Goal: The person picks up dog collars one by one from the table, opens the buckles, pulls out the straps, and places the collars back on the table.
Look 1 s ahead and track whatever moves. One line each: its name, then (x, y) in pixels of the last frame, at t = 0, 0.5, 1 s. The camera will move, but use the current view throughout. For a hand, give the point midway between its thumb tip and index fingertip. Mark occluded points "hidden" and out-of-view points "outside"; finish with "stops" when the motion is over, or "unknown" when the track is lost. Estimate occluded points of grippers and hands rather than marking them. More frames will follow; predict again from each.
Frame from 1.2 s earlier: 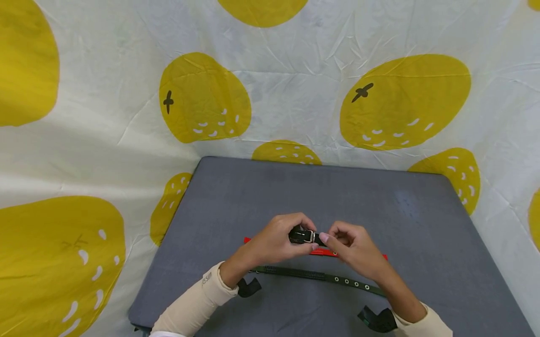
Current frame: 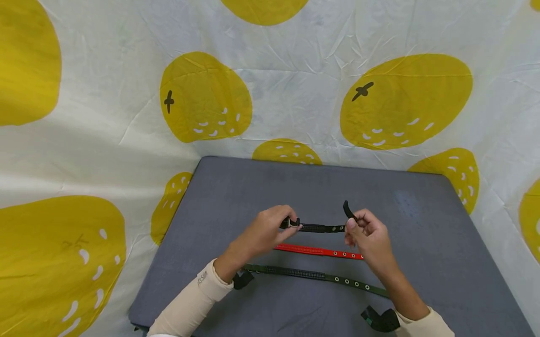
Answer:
left hand: (303, 228) (276, 200) (261, 200)
right hand: (353, 225) (366, 212) (377, 215)

